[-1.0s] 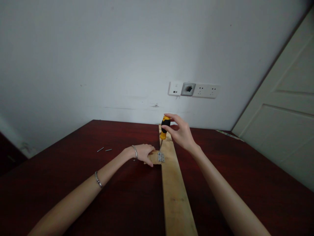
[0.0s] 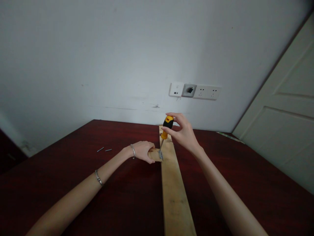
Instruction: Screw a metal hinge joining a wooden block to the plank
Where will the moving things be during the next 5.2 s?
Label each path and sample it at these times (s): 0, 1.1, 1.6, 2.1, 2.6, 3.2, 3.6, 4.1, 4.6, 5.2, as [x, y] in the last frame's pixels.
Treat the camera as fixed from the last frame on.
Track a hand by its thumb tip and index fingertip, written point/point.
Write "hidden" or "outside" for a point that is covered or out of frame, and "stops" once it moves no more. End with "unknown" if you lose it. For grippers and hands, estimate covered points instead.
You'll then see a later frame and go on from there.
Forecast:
yellow and black screwdriver: [165, 133] [170, 132] [171, 132] [171, 133] [172, 133] [171, 135] [171, 135] [172, 131] [177, 128] [177, 147]
small wooden block: [155, 155] [157, 157] [157, 156] [158, 157] [158, 158] [158, 158] [158, 158] [158, 157] [158, 158] [155, 149]
small metal hinge: [161, 155] [164, 157] [164, 157] [165, 158] [165, 158] [165, 158] [165, 159] [166, 157] [165, 158] [162, 149]
left hand: [153, 164]/[153, 152] [156, 166]/[157, 153] [156, 165]/[157, 152] [156, 166]/[158, 154] [157, 166]/[158, 153] [157, 166]/[158, 154] [157, 167]/[159, 153] [158, 167]/[160, 152] [157, 169]/[160, 153] [155, 158]/[156, 145]
right hand: [164, 128]/[165, 116] [170, 124]/[170, 112] [172, 125]/[169, 111] [169, 127]/[168, 112] [169, 125]/[170, 113] [167, 126]/[164, 115] [166, 128]/[164, 114] [173, 125]/[172, 108] [180, 121]/[181, 104] [173, 135]/[173, 133]

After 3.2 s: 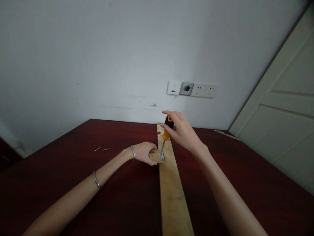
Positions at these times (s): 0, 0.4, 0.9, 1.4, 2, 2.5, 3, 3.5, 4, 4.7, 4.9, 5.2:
yellow and black screwdriver: [167, 134] [167, 133] [168, 130] [173, 126] [174, 145] [169, 154] stops
small wooden block: [156, 157] [156, 157] [156, 156] [156, 156] [152, 147] stops
small metal hinge: [162, 157] [163, 157] [164, 156] [163, 156] [159, 147] stops
left hand: [155, 165]/[156, 152] [155, 165]/[157, 152] [155, 165]/[157, 151] [155, 167]/[158, 152] [153, 157]/[154, 144] stops
right hand: [164, 125]/[161, 114] [164, 126]/[161, 113] [170, 124]/[169, 107] [177, 119]/[178, 102] [171, 134]/[170, 131] [163, 144]/[164, 134] [164, 138]/[165, 137] [161, 144]/[158, 142] [159, 144]/[158, 144] stops

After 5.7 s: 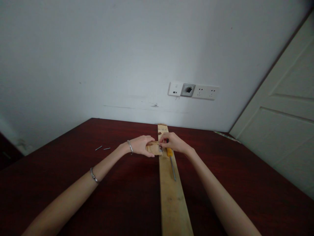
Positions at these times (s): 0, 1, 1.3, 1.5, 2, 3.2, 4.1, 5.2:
small wooden block: [154, 149] [154, 148] [154, 148] [154, 148] [157, 154] [152, 157] stops
small metal hinge: [161, 149] [161, 148] [162, 148] [162, 149] [164, 156] [159, 155] stops
silver screw: hidden [160, 143] [160, 143] [161, 143] [164, 139] [159, 141] [104, 139] hidden
left hand: [153, 158]/[155, 145] [154, 157]/[156, 147] [154, 156]/[156, 147] [154, 157]/[157, 148] [155, 163]/[158, 150] [160, 145]/[159, 143] [103, 139]/[101, 141] [126, 143]/[127, 137]
right hand: [161, 144]/[160, 145] [162, 144]/[161, 145] [163, 144]/[161, 144] [163, 144]/[161, 145] [164, 140]/[163, 141] [159, 140]/[159, 140] [164, 132]/[161, 132] [165, 141]/[166, 137]

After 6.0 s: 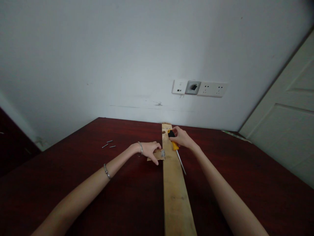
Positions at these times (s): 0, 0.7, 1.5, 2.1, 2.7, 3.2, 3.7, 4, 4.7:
yellow and black screwdriver: [176, 147] [180, 120] [175, 122] [173, 124] [176, 123] [172, 125] [168, 127] [164, 128] [164, 126]
small wooden block: [156, 155] [158, 148] stops
small metal hinge: [163, 154] [164, 148] [164, 147] [165, 149] [164, 150] stops
left hand: [157, 166]/[160, 151] [160, 160]/[162, 143] stops
right hand: [170, 138]/[171, 132] [184, 115]/[192, 94] [180, 117]/[186, 95] [177, 119]/[183, 97] [180, 117]/[188, 96] [177, 120]/[183, 98] [171, 122]/[177, 102] [165, 121]/[172, 103] [169, 118]/[171, 101]

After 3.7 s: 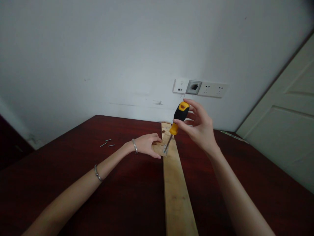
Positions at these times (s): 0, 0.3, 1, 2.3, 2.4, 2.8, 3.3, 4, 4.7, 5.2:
yellow and black screwdriver: [175, 127] [170, 128] [170, 126] [168, 133] [169, 133] [171, 133] [171, 133] [168, 135] [169, 132] [174, 125]
right hand: [175, 122]/[182, 101] [168, 120]/[176, 102] [172, 118]/[175, 100] [163, 119]/[161, 110] [163, 117]/[162, 112] [168, 115]/[165, 110] [168, 120]/[164, 112] [164, 120]/[163, 113] [166, 121]/[163, 111] [172, 112]/[170, 102]

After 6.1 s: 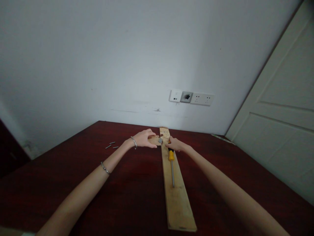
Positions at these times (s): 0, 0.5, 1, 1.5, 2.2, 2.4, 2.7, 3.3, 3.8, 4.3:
small wooden block: [155, 140] [155, 141] [155, 142] [154, 142] [155, 143] [155, 143] [155, 143] [154, 146] [155, 148] [125, 141]
small metal hinge: [160, 140] [161, 141] [160, 143] hidden hidden hidden hidden hidden [161, 144] [151, 138]
left hand: [156, 149]/[157, 137] [157, 149]/[157, 139] [156, 151]/[156, 140] [156, 150]/[157, 138] [158, 150]/[158, 139] [158, 150]/[158, 140] [158, 151]/[158, 140] [154, 154]/[159, 146] [155, 155]/[161, 145] [127, 148]/[129, 136]
right hand: [165, 145]/[168, 143] [163, 145]/[168, 144] [167, 139]/[170, 139] [160, 144]/[158, 144] [160, 143]/[160, 145] [160, 143]/[161, 144] [161, 143]/[161, 144] [159, 147]/[159, 148] [162, 141]/[161, 143] [151, 134]/[152, 136]

